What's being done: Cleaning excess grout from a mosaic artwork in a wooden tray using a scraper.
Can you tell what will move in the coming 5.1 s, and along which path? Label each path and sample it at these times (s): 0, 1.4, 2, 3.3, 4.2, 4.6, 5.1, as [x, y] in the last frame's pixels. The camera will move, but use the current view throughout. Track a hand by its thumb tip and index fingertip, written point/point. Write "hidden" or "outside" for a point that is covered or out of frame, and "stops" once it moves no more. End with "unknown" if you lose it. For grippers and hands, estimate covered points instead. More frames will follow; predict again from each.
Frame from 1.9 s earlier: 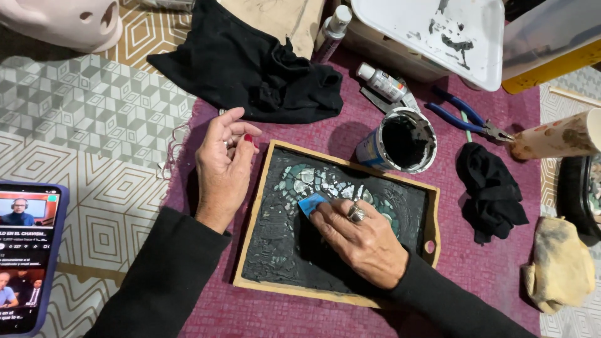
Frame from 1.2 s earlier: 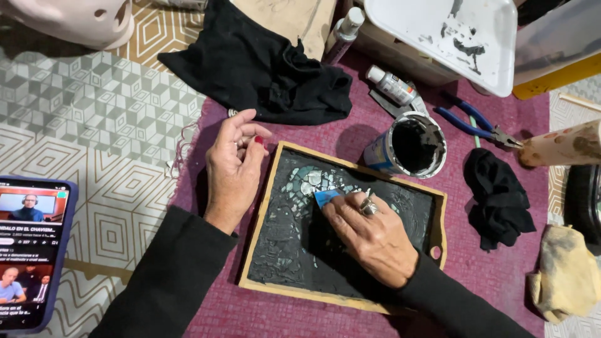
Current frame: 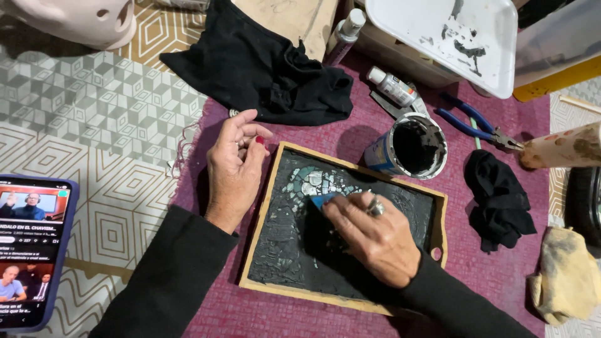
blue card scraper: [323, 200] [326, 185] [333, 195] [334, 186] [330, 176] [324, 176] [319, 175]
right hand: [334, 219]/[327, 203] [343, 206]/[331, 191] [350, 217]/[337, 199] [344, 210]/[333, 190] [328, 199]/[323, 177] [323, 196]/[317, 177] [319, 201]/[313, 178]

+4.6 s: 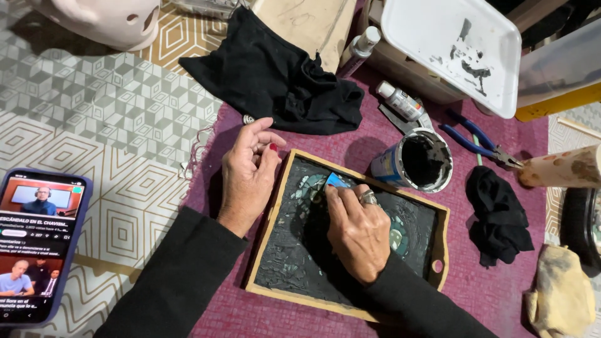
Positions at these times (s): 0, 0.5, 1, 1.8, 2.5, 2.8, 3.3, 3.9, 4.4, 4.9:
blue card scraper: [335, 181] [331, 181] [326, 180] [314, 192] [324, 180] [319, 184] [312, 194] [306, 220] [310, 233] [320, 211]
right hand: [334, 201]/[329, 182] [329, 206]/[325, 183] [325, 203]/[318, 185] [321, 210]/[311, 197] [326, 204]/[317, 188] [323, 201]/[315, 193] [318, 221]/[310, 204] [317, 249]/[304, 230] [328, 251]/[316, 241] [330, 234]/[321, 220]

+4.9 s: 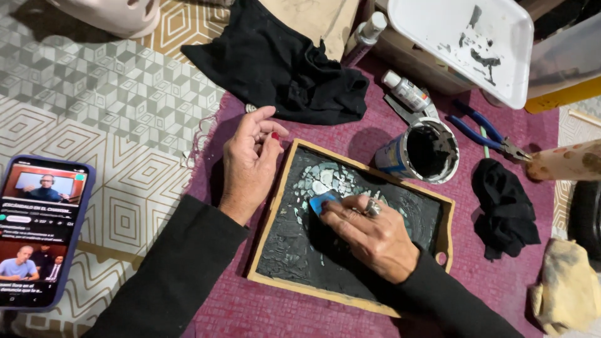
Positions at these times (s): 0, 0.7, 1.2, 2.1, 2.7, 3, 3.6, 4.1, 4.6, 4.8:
blue card scraper: [322, 202] [337, 231] [335, 215] [347, 242] [356, 253] [358, 242] [359, 249] [359, 241] [358, 251] [360, 252]
right hand: [332, 225]/[323, 211] [349, 256]/[341, 242] [350, 233]/[340, 219] [358, 273]/[350, 255] [368, 284]/[358, 267] [378, 257]/[366, 247] [365, 278]/[356, 261] [372, 261]/[362, 246] [367, 282]/[354, 258] [369, 273]/[361, 256]

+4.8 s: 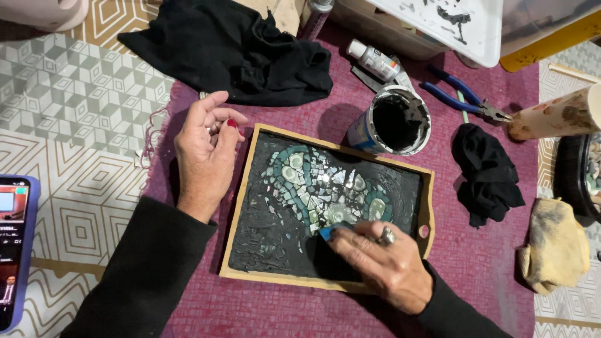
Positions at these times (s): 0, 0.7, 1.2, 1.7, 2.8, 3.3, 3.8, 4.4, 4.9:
blue card scraper: [332, 231] [327, 223] [328, 235] [334, 222] [334, 218] [340, 224] [332, 199] [346, 199] [343, 193]
right hand: [342, 252]/[332, 235] [341, 240]/[330, 227] [340, 261]/[327, 241] [343, 249]/[333, 233] [348, 239]/[339, 225] [355, 254]/[342, 234] [349, 222]/[331, 208] [369, 222]/[353, 209] [359, 210]/[346, 202]

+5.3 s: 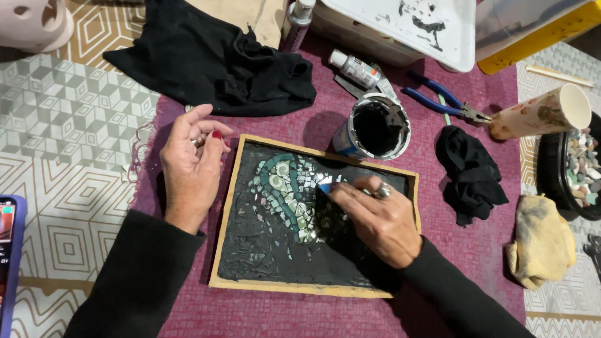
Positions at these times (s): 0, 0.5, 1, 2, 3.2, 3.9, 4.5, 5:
blue card scraper: [326, 188] [325, 193] [414, 176] [425, 149] [446, 146] [404, 164] [451, 166] [401, 211]
tub of black grout: [374, 129] [374, 129] [374, 129] [379, 126] [379, 126] [380, 125] [392, 122] [384, 115]
left hand: [216, 136]/[211, 109] [215, 137]/[210, 109] [284, 126]/[288, 71] [366, 153]/[380, 52] [371, 154]/[376, 52] [369, 150]/[373, 52] [379, 147]/[386, 47] [263, 83]/[265, 30]
right hand: [348, 206]/[334, 197] [338, 208]/[332, 201] [432, 190]/[424, 175] [434, 172]/[418, 167] [462, 166]/[440, 160] [422, 177]/[406, 178] [469, 177]/[460, 177] [421, 226]/[416, 213]

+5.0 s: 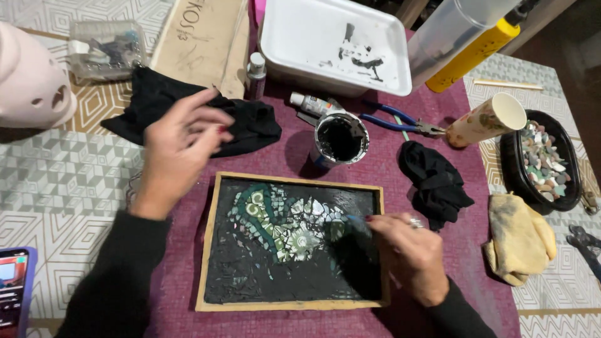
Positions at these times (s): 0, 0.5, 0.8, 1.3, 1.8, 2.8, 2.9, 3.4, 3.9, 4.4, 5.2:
blue card scraper: [358, 223] [285, 203] [281, 203] [269, 212] [274, 217] [300, 209] [299, 204] [305, 203] [312, 204] [317, 191] [306, 192]
left hand: [216, 131]/[212, 91] [192, 157]/[185, 136] [193, 159]/[186, 137] [190, 161]/[182, 138] [191, 165]/[173, 137] [191, 159]/[175, 136] [190, 160]/[175, 137] [194, 163]/[178, 138] stops
right hand: [378, 235]/[370, 223] [300, 222]/[293, 214] [289, 220]/[283, 214] [282, 229]/[273, 219] [288, 232]/[279, 218] [312, 221]/[308, 213] [311, 217]/[306, 208] [322, 217]/[312, 201] [318, 221]/[314, 203] [325, 206]/[322, 193] [316, 212]/[308, 194]

